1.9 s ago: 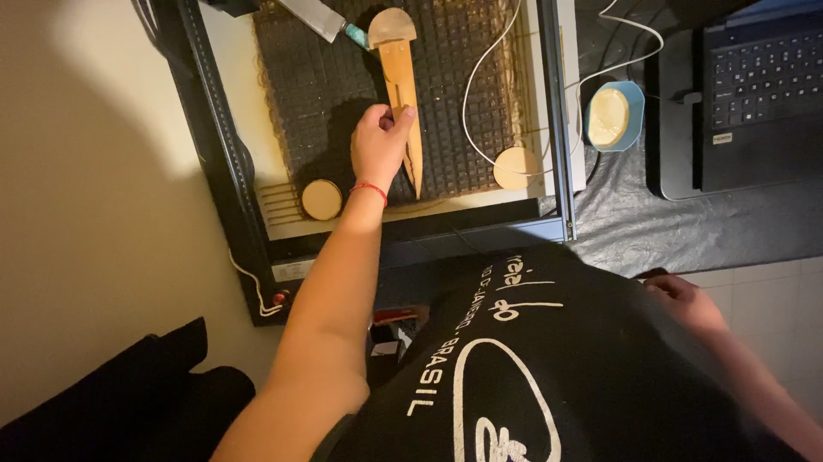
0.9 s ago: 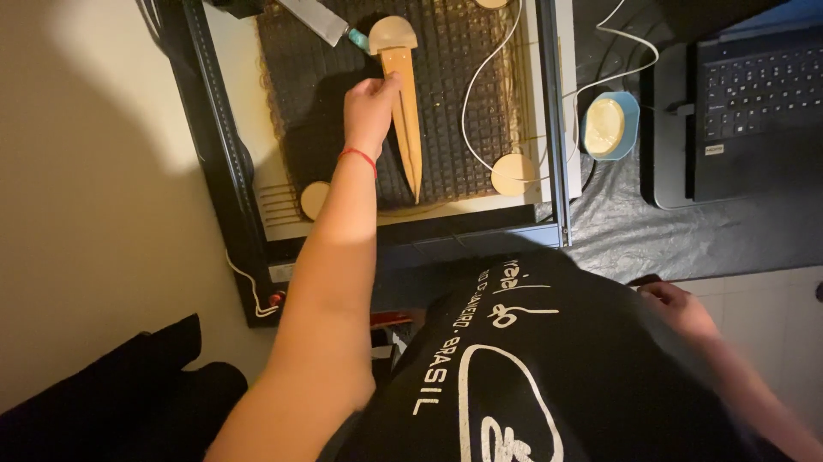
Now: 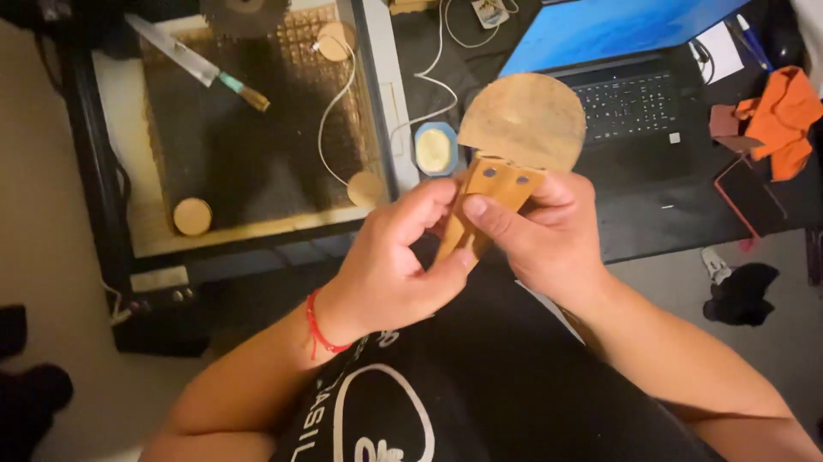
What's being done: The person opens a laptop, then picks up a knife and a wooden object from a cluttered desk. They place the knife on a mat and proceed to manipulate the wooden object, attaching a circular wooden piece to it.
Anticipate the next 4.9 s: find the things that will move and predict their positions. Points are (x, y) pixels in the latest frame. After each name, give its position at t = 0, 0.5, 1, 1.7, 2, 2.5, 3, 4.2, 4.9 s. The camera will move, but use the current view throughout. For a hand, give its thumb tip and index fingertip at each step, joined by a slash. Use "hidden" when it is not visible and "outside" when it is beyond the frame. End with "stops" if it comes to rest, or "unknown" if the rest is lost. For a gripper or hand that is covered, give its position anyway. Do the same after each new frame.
tan leather knife sheath with rounded flap: (482, 212) (716, 241) outside (797, 236) (795, 246) (777, 255) (735, 255) (339, 221) (291, 165)
left hand: (467, 242)/(470, 209) (690, 268)/(664, 275) (816, 287)/(781, 271) outside/(794, 263) outside/(771, 284) (816, 331)/(809, 314) (741, 291)/(717, 331) (299, 228)/(315, 206) (272, 160)/(260, 132)
right hand: (469, 207)/(473, 209) (742, 238)/(694, 244) outside/(752, 249) (721, 250)/(713, 248) (751, 268)/(716, 251) (715, 217)/(680, 193) (647, 201)/(669, 202) (369, 204)/(380, 197) (301, 204)/(318, 136)

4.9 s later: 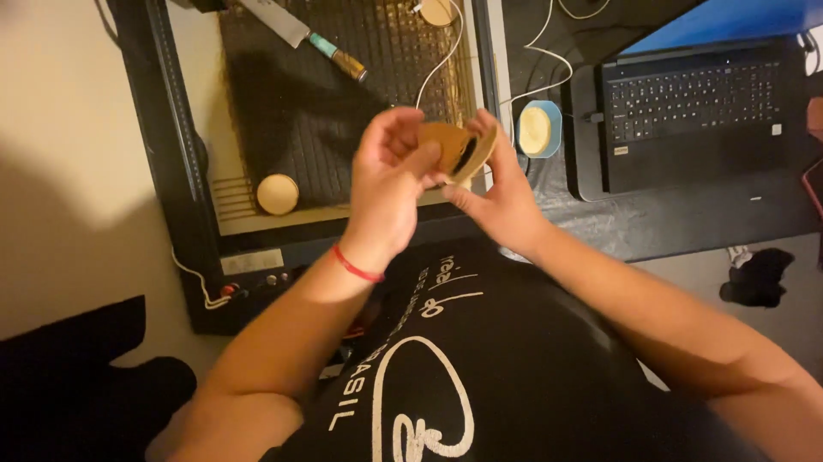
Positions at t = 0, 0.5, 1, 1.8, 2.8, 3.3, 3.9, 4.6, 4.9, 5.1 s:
tan leather knife sheath with rounded flap: (450, 151) (444, 176) (452, 138) (422, 187) (415, 159) (395, 109) (383, 113) (382, 112) (380, 111) (363, 105)
left hand: (444, 147)/(430, 114) (445, 171)/(426, 149) (442, 141)/(443, 98) (426, 132)/(437, 107) (419, 94)/(441, 74) (398, 113)/(397, 98) (384, 125)/(389, 124) (371, 123)/(376, 128) (384, 126)/(375, 124) (370, 119)/(365, 119)
right hand: (442, 192)/(475, 119) (454, 162)/(451, 188) (432, 108)/(443, 153) (401, 157)/(394, 152) (389, 129)/(385, 140) (393, 193)/(403, 187) (381, 187)/(401, 174) (378, 178)/(396, 163) (379, 175)/(392, 150) (377, 171)/(381, 142)

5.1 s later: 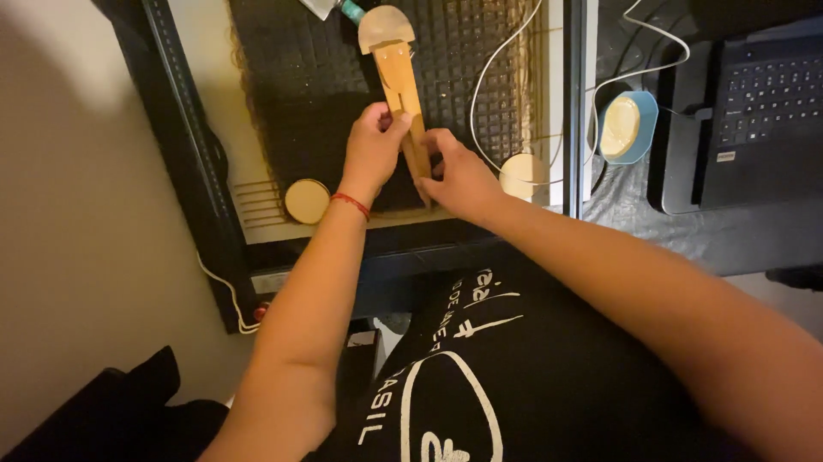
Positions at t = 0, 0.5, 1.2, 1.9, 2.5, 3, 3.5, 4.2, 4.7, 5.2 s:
tan leather knife sheath with rounded flap: (404, 98) (409, 105) (411, 126) (413, 126) (412, 119) stops
left hand: (411, 115)/(403, 111) (417, 128)/(403, 110) (415, 148)/(393, 133) (417, 145)/(393, 126) (418, 141)/(389, 116) (404, 135)/(390, 118) (402, 134)/(390, 119) (395, 130)/(388, 118) (393, 130)/(396, 128) (394, 126)/(397, 127)
right hand: (420, 183)/(425, 146) (424, 188)/(425, 158) (424, 204)/(430, 179) (425, 195)/(431, 172) (423, 187)/(429, 158) (424, 186)/(428, 156) (432, 173)/(428, 142) (445, 178)/(447, 150) (432, 195)/(428, 151) (431, 192)/(429, 142)

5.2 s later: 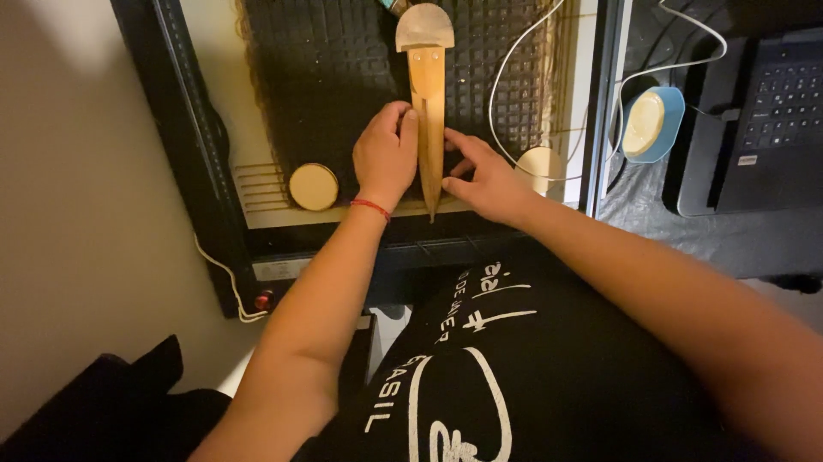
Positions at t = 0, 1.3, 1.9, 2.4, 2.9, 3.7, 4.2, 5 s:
tan leather knife sheath with rounded flap: (428, 103) (653, 262) (751, 384) (723, 381) (706, 380) (649, 356) (595, 190) (435, 124)
left hand: (411, 111)/(413, 111) (636, 278)/(635, 242) (711, 364)/(672, 373) (704, 397)/(652, 404) (689, 381)/(654, 363) (630, 339)/(599, 353) (512, 243)/(504, 194) (437, 158)/(422, 149)
right hand: (445, 182)/(445, 129) (653, 245)/(656, 216) (735, 331)/(745, 319) (709, 311)/(706, 315) (720, 323)/(698, 327) (625, 317)/(651, 295) (640, 196)/(644, 160) (604, 230)/(601, 207)

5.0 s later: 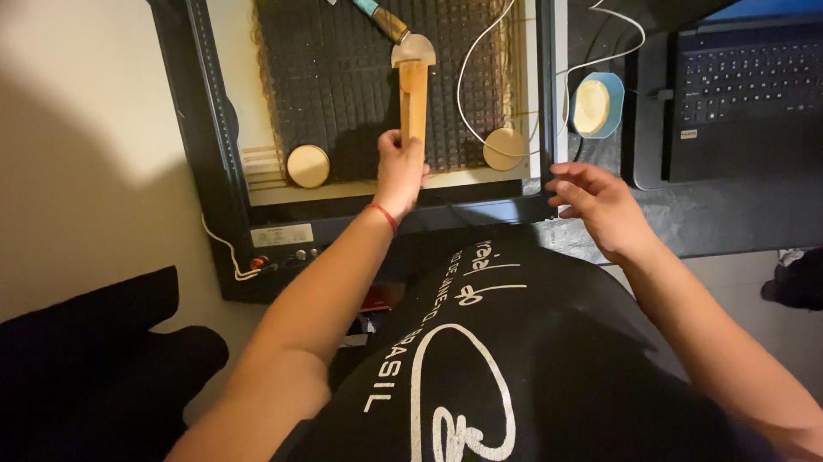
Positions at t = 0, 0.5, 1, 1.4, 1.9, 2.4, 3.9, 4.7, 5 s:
tan leather knife sheath with rounded flap: (413, 109) (437, 91) (433, 89) (437, 90) (419, 88) (416, 87) (407, 75) stops
knife with turquoise and wood handle: (358, 3) (358, 3) (358, 3) outside outside outside stops
round wooden disc stack: (307, 166) (307, 166) (307, 166) (307, 166) (307, 166) (307, 166) (317, 180) (334, 40) (353, 2)
left hand: (415, 138)/(404, 137) (446, 147)/(431, 136) (432, 135)/(423, 128) (374, 62)/(394, 23) (342, 72)/(366, 72) (401, 129)/(401, 120) (315, 191)/(309, 163) (320, 40)/(322, 17) outside
right hand: (560, 185)/(557, 169) (487, 151)/(486, 136) (444, 111)/(442, 97) (445, 111)/(444, 102) (432, 108)/(426, 98) (431, 130)/(433, 106) (434, 151)/(424, 130) (393, 115)/(424, 119) (393, 104)/(422, 75)

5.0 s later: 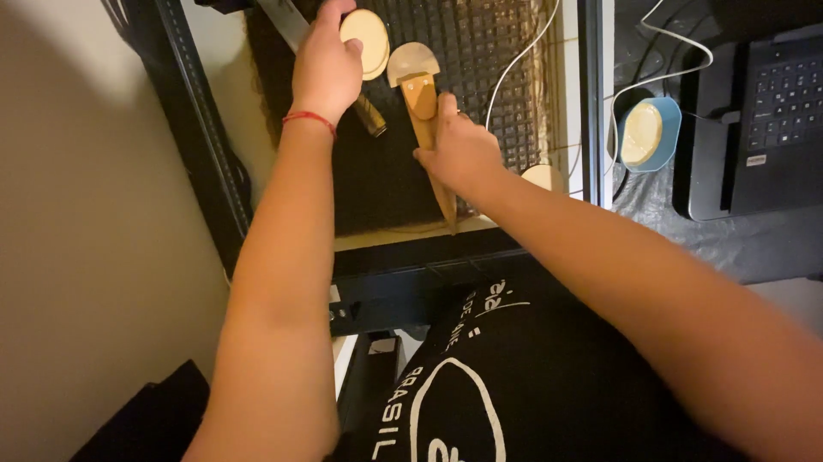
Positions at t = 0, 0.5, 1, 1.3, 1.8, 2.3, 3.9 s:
tan leather knife sheath with rounded flap: (427, 126) (428, 121) (428, 123) (424, 123) (432, 123) (431, 123) (434, 144)
round wooden disc stack: (363, 45) (399, 47) (407, 51) (409, 53) (422, 61) (423, 62) hidden
left hand: (346, 42)/(351, 11) (372, 43)/(389, 17) (364, 54)/(387, 20) (376, 51)/(397, 29) (378, 62)/(395, 33) (392, 63)/(398, 38) unknown
right hand: (415, 153)/(445, 118) (422, 152)/(444, 115) (421, 151)/(444, 113) (419, 154)/(438, 113) (424, 150)/(444, 104) (419, 152)/(445, 107) (421, 171)/(453, 109)

